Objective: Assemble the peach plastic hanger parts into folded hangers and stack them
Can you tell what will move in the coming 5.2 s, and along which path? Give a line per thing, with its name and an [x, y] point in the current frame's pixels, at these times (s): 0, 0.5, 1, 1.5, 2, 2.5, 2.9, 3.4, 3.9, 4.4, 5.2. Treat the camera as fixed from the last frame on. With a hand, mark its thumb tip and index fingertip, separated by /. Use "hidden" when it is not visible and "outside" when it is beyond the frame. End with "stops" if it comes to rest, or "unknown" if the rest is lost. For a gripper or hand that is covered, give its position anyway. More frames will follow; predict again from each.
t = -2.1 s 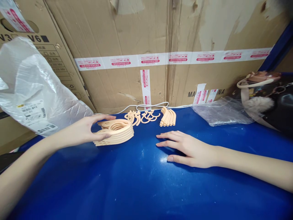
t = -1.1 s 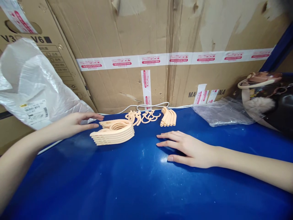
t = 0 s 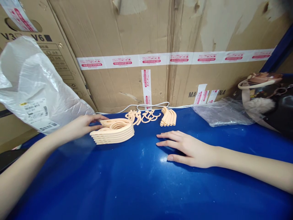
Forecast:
left hand: [105, 125]/[108, 121] [107, 125]/[109, 121] [92, 130]/[93, 130] [95, 136]/[96, 138] [95, 136]/[96, 138] [80, 109]/[89, 110] [146, 153]/[156, 144] [146, 154]/[154, 145] stops

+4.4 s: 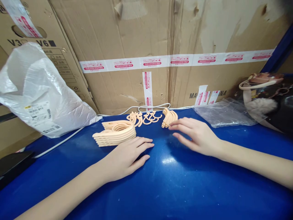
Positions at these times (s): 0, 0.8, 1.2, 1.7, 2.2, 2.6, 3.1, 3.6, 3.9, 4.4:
peach curved hanger arm: hidden [175, 115] [178, 118] [181, 126] [165, 144] [158, 162] [162, 162] [161, 161] stops
peach curved hanger arm: hidden [176, 114] [179, 117] [181, 124] [166, 141] [158, 157] stops
left hand: [148, 156]/[156, 147] [148, 157]/[155, 147] [148, 157]/[155, 147] [148, 157]/[155, 148] [149, 157]/[154, 140] [151, 157]/[152, 151] [151, 165]/[144, 161] [148, 166]/[140, 166] [148, 165]/[140, 165] [148, 164]/[141, 163]
right hand: [175, 137]/[168, 132] [176, 128]/[175, 124] [184, 124]/[183, 121] [190, 137]/[183, 126] [179, 160]/[174, 156] [173, 166]/[164, 161] [174, 167]/[163, 158] [174, 166]/[163, 158] stops

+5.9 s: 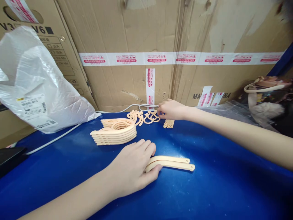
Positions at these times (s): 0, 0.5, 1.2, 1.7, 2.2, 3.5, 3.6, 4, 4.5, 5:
peach curved hanger arm: [168, 164] [170, 171] [171, 172] [171, 171] [171, 171] [170, 172] [171, 173] stops
peach curved hanger arm: [166, 158] [168, 164] [169, 166] [168, 164] [168, 164] [167, 165] [168, 166] stops
peach hanger hook: [157, 119] [156, 118] [166, 140] [174, 145] [174, 149] stops
short peach notched hanger extension: hidden hidden hidden hidden hidden [145, 117] [151, 120] [156, 145] [156, 144] [155, 142]
short peach notched hanger extension: hidden hidden hidden hidden hidden [146, 113] [152, 116] [156, 139] [159, 139] [157, 136]
left hand: [159, 166]/[152, 162] [160, 172]/[157, 167] [161, 177]/[158, 169] [162, 176]/[158, 168] [163, 176]/[158, 167] [161, 175]/[157, 167] [161, 176]/[157, 168] [153, 152]/[156, 150] [149, 154]/[157, 152] [147, 152]/[154, 147]
right hand: [160, 116]/[160, 116] [155, 117]/[156, 113] [179, 146]/[177, 148] [185, 152]/[183, 155] [145, 114]/[142, 112] [151, 104]/[147, 106] [157, 110]/[152, 112] [160, 135]/[157, 137] [162, 140]/[157, 139] [161, 138]/[156, 137]

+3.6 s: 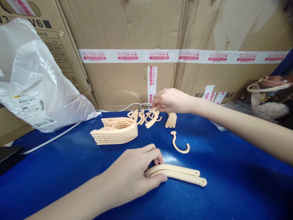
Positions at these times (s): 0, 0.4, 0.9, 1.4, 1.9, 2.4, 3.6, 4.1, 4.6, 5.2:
peach curved hanger arm: [176, 175] [177, 177] [177, 177] [177, 177] [177, 177] [177, 177] [170, 158] [138, 157] [141, 156] [150, 161]
peach curved hanger arm: [173, 167] [177, 161] stops
peach hanger hook: [177, 148] [177, 148] [177, 148] [177, 148] [177, 148] [178, 148] [173, 126] [173, 129] [175, 128] [172, 128]
short peach notched hanger extension: [153, 119] [159, 146] [160, 144] [158, 142] [156, 140] [156, 139] hidden [151, 142] stops
short peach notched hanger extension: [154, 115] [160, 139] [163, 139] [161, 136] [159, 135] [162, 135] stops
left hand: [165, 178]/[161, 170] [156, 153]/[160, 150] [152, 154]/[160, 153] [150, 152]/[157, 147] [149, 151]/[155, 142] [156, 152]/[158, 150] [164, 140]/[158, 144] [167, 168]/[152, 171] [162, 155]/[159, 160] [164, 158]/[163, 157]
right hand: [159, 109]/[155, 110] [163, 135]/[160, 137] [165, 140]/[159, 138] [164, 138]/[158, 137] [163, 139]/[160, 135] [180, 134]/[178, 139] [169, 139]/[170, 146] [168, 143]/[170, 148] [171, 141]/[172, 139] [172, 137]/[165, 123]

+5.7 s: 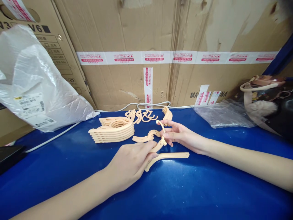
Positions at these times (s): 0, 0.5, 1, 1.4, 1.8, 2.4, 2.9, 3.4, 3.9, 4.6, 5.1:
peach curved hanger arm: [144, 155] [145, 155] [143, 155] [143, 155] [140, 156] [137, 161] [135, 161] [133, 160] [131, 167] [133, 167] [139, 162]
peach curved hanger arm: [167, 155] [167, 155] [167, 155] [167, 155] [167, 155] [167, 155] [163, 153] [167, 147] [167, 150] [169, 152] [169, 151]
peach hanger hook: [163, 127] [164, 128] [164, 127] [165, 127] [165, 129] [157, 127] [152, 125] [152, 128] [154, 130] [154, 129] [156, 129]
left hand: [156, 152]/[156, 151] [156, 154]/[155, 154] [156, 154]/[152, 158] [156, 154]/[152, 158] [155, 153]/[157, 150] [156, 149]/[151, 149] [156, 141]/[150, 148] [153, 139]/[151, 144] [153, 142]/[154, 143] [159, 149]/[154, 151] [157, 149]/[155, 158]
right hand: [162, 136]/[158, 124] [161, 137]/[157, 123] [162, 136]/[156, 121] [162, 136]/[157, 121] [162, 140]/[158, 123] [161, 142]/[164, 147] [163, 151]/[159, 155] [159, 151]/[164, 154] [160, 153]/[156, 146] [161, 157]/[161, 155] [160, 156]/[161, 155]

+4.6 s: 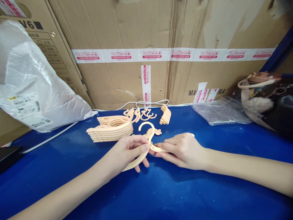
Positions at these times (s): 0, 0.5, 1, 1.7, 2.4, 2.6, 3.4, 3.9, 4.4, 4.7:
peach curved hanger arm: [131, 165] [137, 160] [126, 155] [168, 153] [172, 149] [172, 152] [176, 153] [174, 156] stops
peach curved hanger arm: [167, 150] [167, 149] [158, 130] [167, 131] [171, 134] [173, 131] [176, 129] stops
peach hanger hook: [152, 127] [155, 128] [154, 128] [165, 139] [171, 137] [170, 136] [174, 136] stops
short peach notched hanger extension: [142, 137] [142, 137] [142, 137] [142, 137] [150, 135] [148, 138] [146, 135] [151, 152] [155, 156] [155, 157]
left hand: [157, 147]/[152, 149] [155, 147]/[153, 156] [154, 150]/[151, 152] [157, 153]/[159, 154] [150, 144]/[154, 134] [148, 144]/[153, 134] [148, 138]/[146, 136] [155, 152]/[148, 165] [157, 158]/[152, 169] [162, 161]/[152, 167]
right hand: [159, 154]/[159, 153] [158, 154]/[159, 153] [159, 146]/[159, 135] [175, 135]/[175, 135] [172, 154]/[170, 149] [172, 154]/[175, 156] [176, 159]/[172, 154] [175, 160]/[165, 152] stops

